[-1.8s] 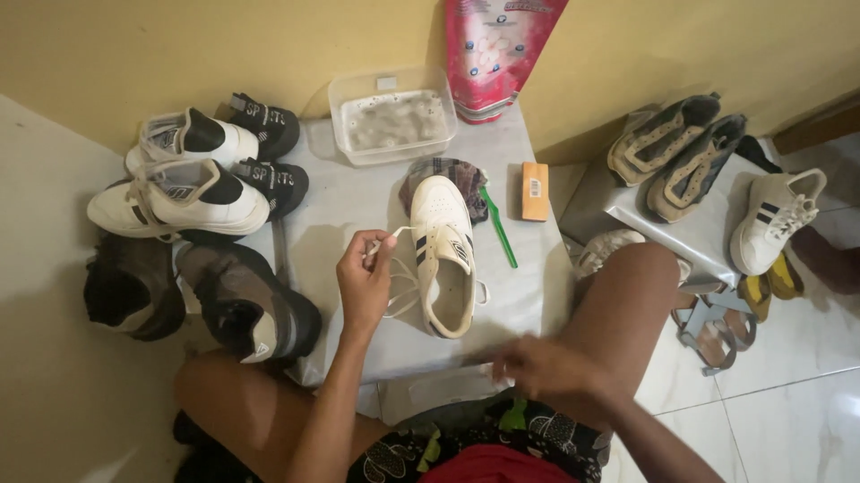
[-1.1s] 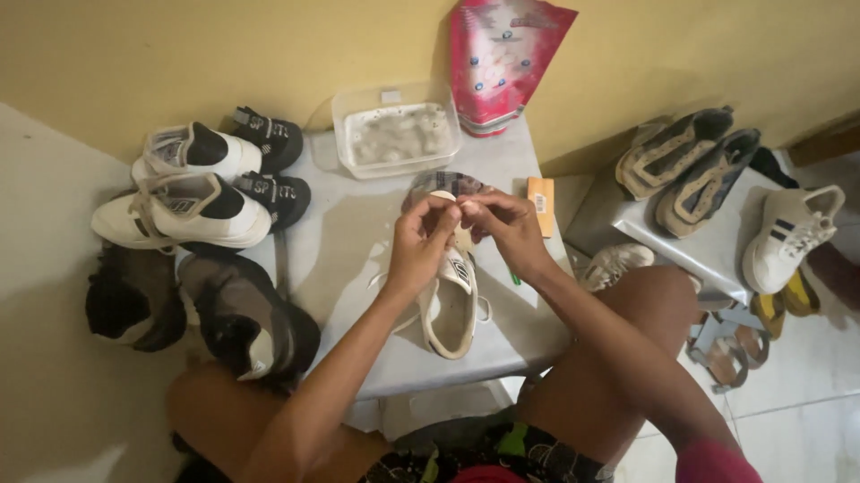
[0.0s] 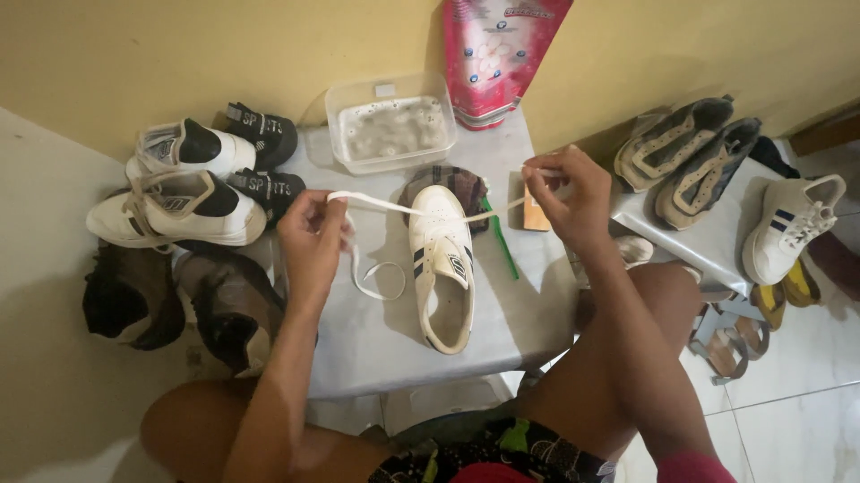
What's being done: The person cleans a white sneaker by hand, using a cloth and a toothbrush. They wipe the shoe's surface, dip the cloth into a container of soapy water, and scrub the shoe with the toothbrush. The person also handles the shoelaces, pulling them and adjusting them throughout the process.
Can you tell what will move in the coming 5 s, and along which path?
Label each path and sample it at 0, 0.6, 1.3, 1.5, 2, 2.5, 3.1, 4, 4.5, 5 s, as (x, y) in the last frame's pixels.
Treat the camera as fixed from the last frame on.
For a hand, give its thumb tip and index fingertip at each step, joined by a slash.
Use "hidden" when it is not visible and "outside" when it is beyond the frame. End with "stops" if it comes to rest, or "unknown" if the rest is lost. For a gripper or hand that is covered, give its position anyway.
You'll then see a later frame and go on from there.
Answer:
white shoelace: (403, 211) (401, 228) (439, 238) (446, 238) (445, 236) (447, 234) (452, 233) (407, 231) (405, 235) (394, 215)
left hand: (341, 202)/(344, 204) (376, 235)/(370, 216) (425, 254)/(439, 250) (433, 269)/(451, 261) (450, 274)/(457, 260) (451, 260)/(450, 260) (437, 258)/(458, 242) (488, 308)/(459, 298) (483, 294)/(469, 287) (449, 272)/(447, 256)
right hand: (522, 171)/(526, 167) (480, 223)/(477, 217) (467, 231)/(467, 224) (465, 232)/(464, 227) (467, 232)/(465, 227) (468, 230)/(466, 228) (467, 228)/(465, 228) (461, 229)/(461, 228) (467, 231)/(465, 228) (469, 229)/(459, 224)

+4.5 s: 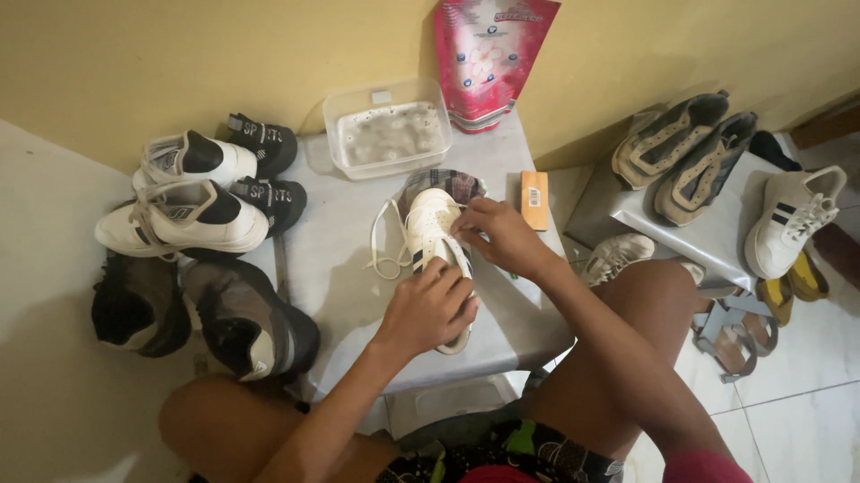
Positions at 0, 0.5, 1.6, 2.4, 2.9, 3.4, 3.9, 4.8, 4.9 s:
white sneaker with dark stripes: (438, 262) (441, 270) (448, 269) (452, 265) (450, 272) (445, 269) (445, 270) (430, 285) (426, 285)
white shoelace: (400, 243) (389, 223) (394, 220) (398, 217) (397, 219) (393, 217) (433, 245) (419, 240) (410, 239)
left hand: (477, 298)/(464, 291) (445, 277)/(441, 261) (440, 247)/(444, 245) (446, 240)/(446, 240) (441, 250)/(443, 242) (445, 255)/(444, 244) (437, 253)/(436, 251) (405, 243)/(405, 231) (381, 243)/(381, 231)
right hand: (461, 237)/(459, 234) (463, 235)/(453, 230) (469, 235)/(457, 237) (482, 224)/(470, 219) (450, 255)/(447, 232) (447, 247)/(460, 220) (449, 243)/(462, 225) (437, 246)/(433, 237) (434, 238)/(431, 228)

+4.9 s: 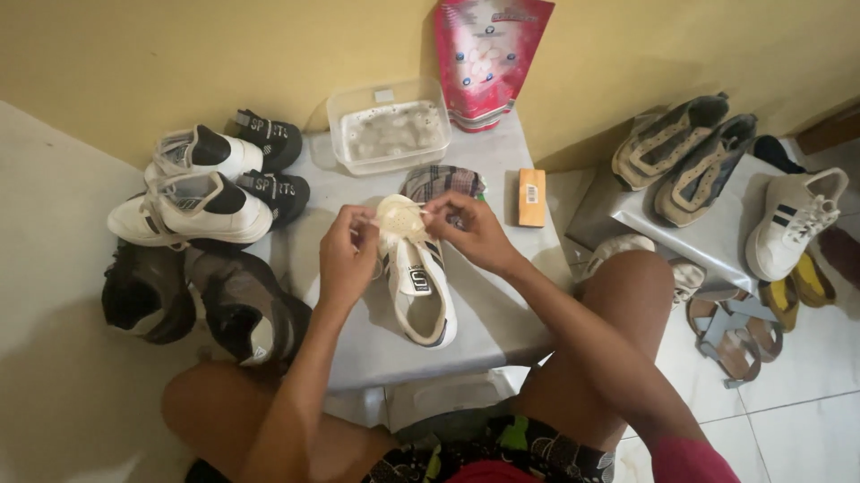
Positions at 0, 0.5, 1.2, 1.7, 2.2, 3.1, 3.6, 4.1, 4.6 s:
white sneaker with dark stripes: (417, 271) (404, 274) (405, 271) (403, 272) (405, 272) (401, 269) (404, 269) (380, 272) (397, 270)
white shoelace: (402, 225) (384, 237) (383, 231) (374, 236) (308, 237) (357, 234) (360, 231) (346, 231) (349, 229)
plaid cloth: (443, 185) (443, 185) (443, 185) (443, 185) (443, 185) (423, 195) (433, 199) (447, 209) (451, 218)
left hand: (374, 229)/(374, 218) (372, 246)/(373, 245) (391, 236)/(390, 235) (358, 231)/(358, 228) (180, 240)/(177, 232) (383, 246)/(357, 230) (398, 279)/(367, 237) (372, 275)/(362, 256) (389, 270)/(379, 248)
right hand: (424, 224)/(422, 215) (409, 215)/(397, 207) (413, 261)/(396, 206) (409, 268)/(406, 215) (413, 268)/(421, 214) (427, 207)/(431, 202) (463, 204)/(468, 172) (455, 197)/(466, 190) (440, 202)/(447, 182)

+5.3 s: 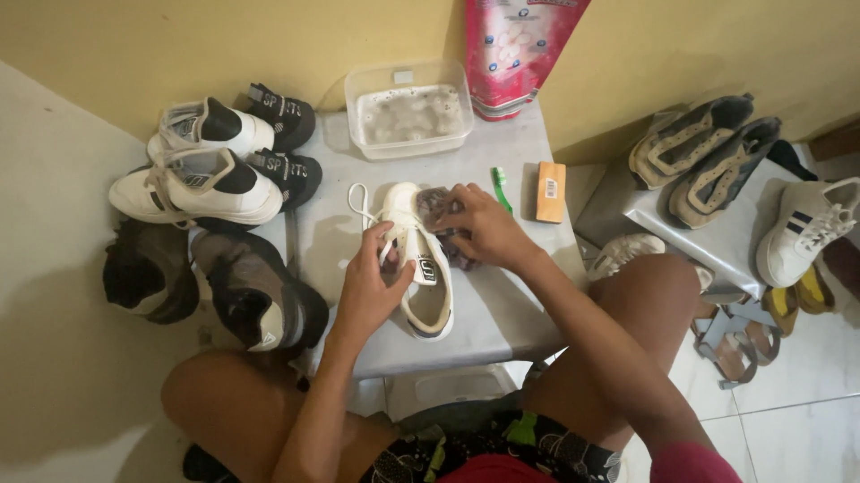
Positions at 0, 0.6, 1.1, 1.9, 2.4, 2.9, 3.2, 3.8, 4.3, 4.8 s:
white shoelace: (372, 216) (374, 217) (374, 217) (411, 225) (413, 233) (411, 229) (423, 229) (415, 226) (397, 220) (409, 226)
plaid cloth: (442, 220) (444, 213) (444, 208) (449, 209) (450, 212) (448, 211) (449, 209) (451, 210) (461, 212) (467, 200)
left hand: (413, 264)/(391, 226) (414, 266)/(392, 227) (413, 267)/(390, 226) (411, 222)/(406, 227) (408, 222)/(404, 227) (408, 223)/(408, 219) (425, 232)/(436, 218) (403, 227)/(417, 215) (392, 225)/(403, 213) (394, 225)/(416, 206)
right hand: (454, 238)/(438, 230) (452, 246)/(437, 228) (442, 238)/(428, 214) (448, 233)/(435, 217) (452, 237)/(435, 227) (444, 244)/(434, 237) (454, 230)/(438, 220) (456, 229)/(440, 229) (470, 210)/(455, 207) (430, 233)/(428, 197)

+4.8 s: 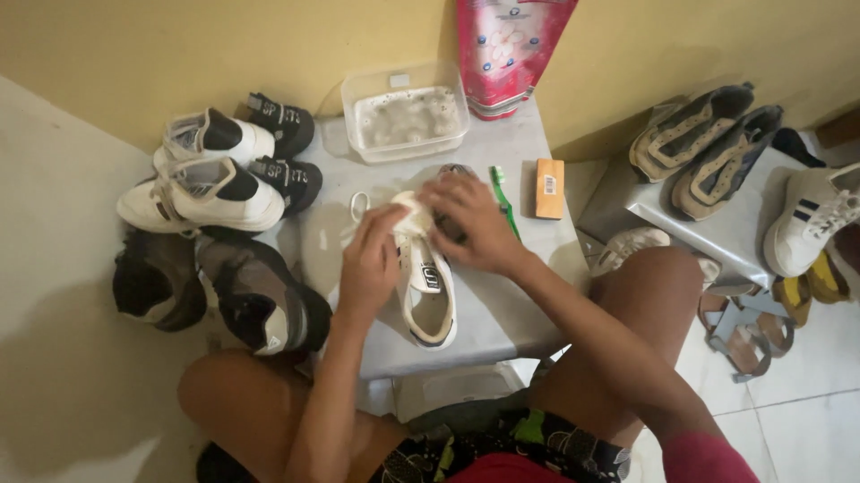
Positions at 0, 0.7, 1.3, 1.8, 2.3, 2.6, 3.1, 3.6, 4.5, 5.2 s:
white shoelace: (403, 228) (408, 233) (392, 240) (424, 229) (420, 230) (414, 229) (380, 215) (432, 214) (377, 224) (408, 236)
left hand: (388, 228)/(409, 209) (388, 239)/(384, 215) (323, 236)/(328, 232) (378, 258)/(366, 267) (353, 221)/(359, 251) (373, 220)/(388, 231) (295, 175)/(322, 191) (422, 210)/(418, 225) (281, 197)/(256, 196) (413, 255)/(392, 254)
right hand: (426, 235)/(422, 199) (420, 253)/(420, 241) (441, 240)/(440, 210) (507, 169)/(505, 146) (473, 198)/(466, 180) (426, 260)/(426, 217) (431, 251)/(439, 226) (451, 223)/(442, 221) (471, 190)/(477, 180) (444, 227)/(433, 210)

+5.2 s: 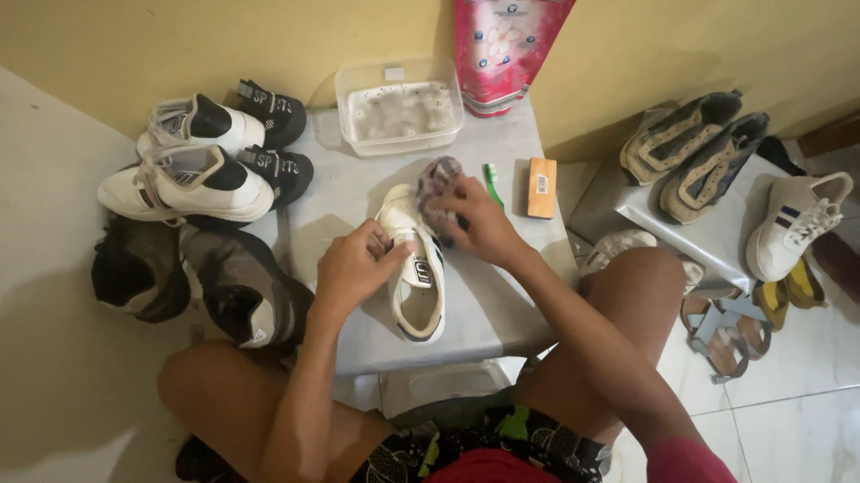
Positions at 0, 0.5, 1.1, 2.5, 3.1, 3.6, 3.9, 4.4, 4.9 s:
white shoelace: (403, 231) (411, 233) (407, 230) (440, 208) (411, 216) (399, 229) (398, 228) (397, 224) (391, 217)
left hand: (408, 250)/(387, 249) (405, 254)/(390, 260) (401, 252)/(389, 260) (413, 213)/(407, 194) (407, 244)/(382, 230) (394, 249)/(388, 236) (385, 247)/(392, 233) (391, 238)/(390, 232) (382, 234)/(384, 224)
right hand: (440, 223)/(430, 206) (447, 244)/(431, 233) (455, 237)/(442, 225) (482, 193)/(485, 194) (419, 208)/(426, 191) (408, 233)/(412, 225) (410, 238)/(417, 230) (407, 228)/(411, 223) (406, 224)/(408, 218)

